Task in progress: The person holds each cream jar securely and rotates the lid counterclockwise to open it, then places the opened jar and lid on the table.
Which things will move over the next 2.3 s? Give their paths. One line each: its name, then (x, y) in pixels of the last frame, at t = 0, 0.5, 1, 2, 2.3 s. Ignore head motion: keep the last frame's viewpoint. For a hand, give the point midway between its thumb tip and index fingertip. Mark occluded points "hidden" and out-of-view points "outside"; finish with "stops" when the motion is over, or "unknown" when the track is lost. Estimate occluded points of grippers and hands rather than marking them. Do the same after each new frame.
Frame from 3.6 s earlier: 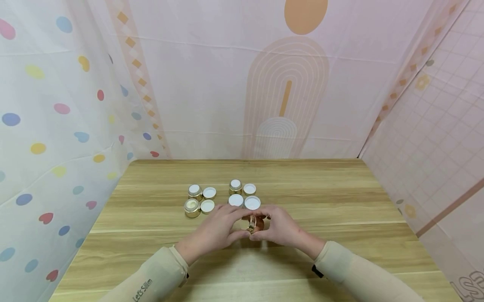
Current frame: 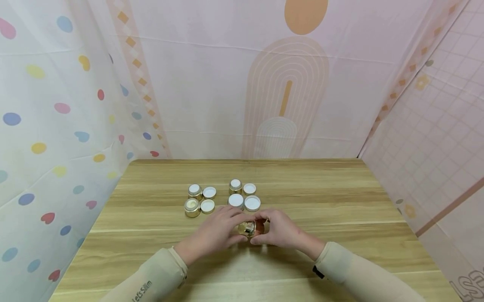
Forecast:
small amber and gold cream jar: (258, 227) (256, 229) (256, 227) (264, 221) (273, 207)
gold jar lid with white lining: (247, 229) (246, 230) (239, 226) (243, 225) (258, 210)
left hand: (240, 226) (238, 229) (232, 226) (235, 225) (250, 208)
right hand: (239, 231) (237, 231) (241, 231) (249, 222) (259, 209)

